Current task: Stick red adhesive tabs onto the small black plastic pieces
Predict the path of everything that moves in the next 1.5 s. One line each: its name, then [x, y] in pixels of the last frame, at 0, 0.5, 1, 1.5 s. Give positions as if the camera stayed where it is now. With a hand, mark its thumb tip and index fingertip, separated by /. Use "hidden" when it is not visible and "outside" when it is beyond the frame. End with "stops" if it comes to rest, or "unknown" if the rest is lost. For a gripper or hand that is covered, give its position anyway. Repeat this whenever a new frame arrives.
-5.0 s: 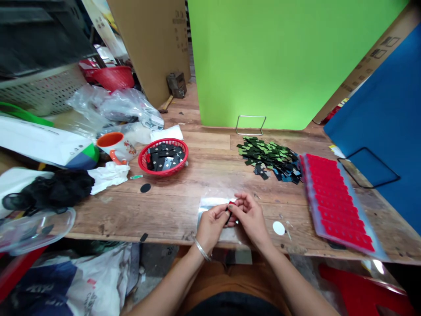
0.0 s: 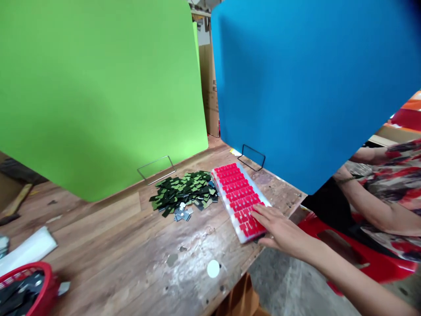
sheet of red adhesive tabs: [240, 198] [243, 198] [246, 197] [204, 253]

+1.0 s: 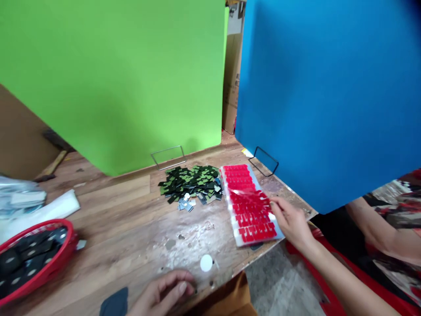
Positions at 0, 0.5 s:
sheet of red adhesive tabs: [250, 202] [199, 248]
right hand: [273, 207]/[267, 205] outside

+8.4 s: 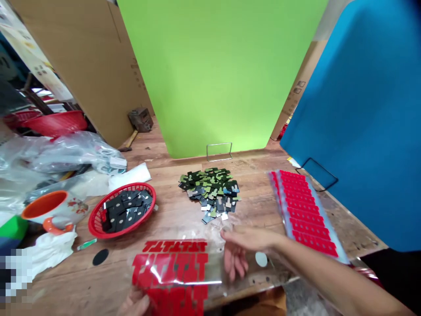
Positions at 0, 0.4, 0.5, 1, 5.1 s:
sheet of red adhesive tabs: hidden [248, 226] [257, 216] [257, 216] [256, 212]
right hand: [220, 227]/[227, 268] [265, 197]/[263, 191] [270, 190]/[269, 186] [264, 199]/[265, 193] unknown

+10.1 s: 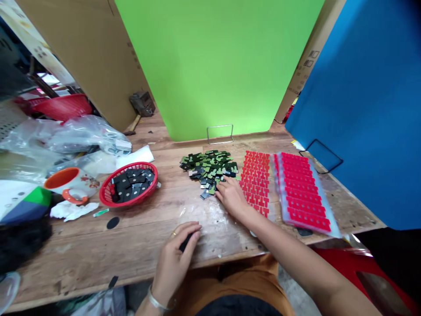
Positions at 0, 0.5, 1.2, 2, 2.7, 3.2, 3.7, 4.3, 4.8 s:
small black plastic piece: hidden [213, 222] [213, 222] [235, 216] [235, 209] [238, 213] [233, 224] stops
red adhesive tab: hidden hidden hidden hidden [245, 216] [251, 215] [238, 227] [235, 228] [233, 223]
left hand: [199, 236]/[202, 229] [214, 228]/[212, 219] [215, 228]/[213, 226] [238, 215]/[233, 213] [241, 212]/[236, 209] [244, 218]/[239, 211] [239, 234]/[237, 221] [237, 236]/[236, 222] [234, 228]/[232, 221]
right hand: [216, 192]/[216, 190] [220, 247]/[212, 237] [250, 204]/[247, 205] [252, 214]/[249, 215] [252, 216]/[250, 216] [253, 217]/[257, 214] [240, 227]/[242, 225] [238, 228]/[240, 225] [239, 228]/[238, 227]

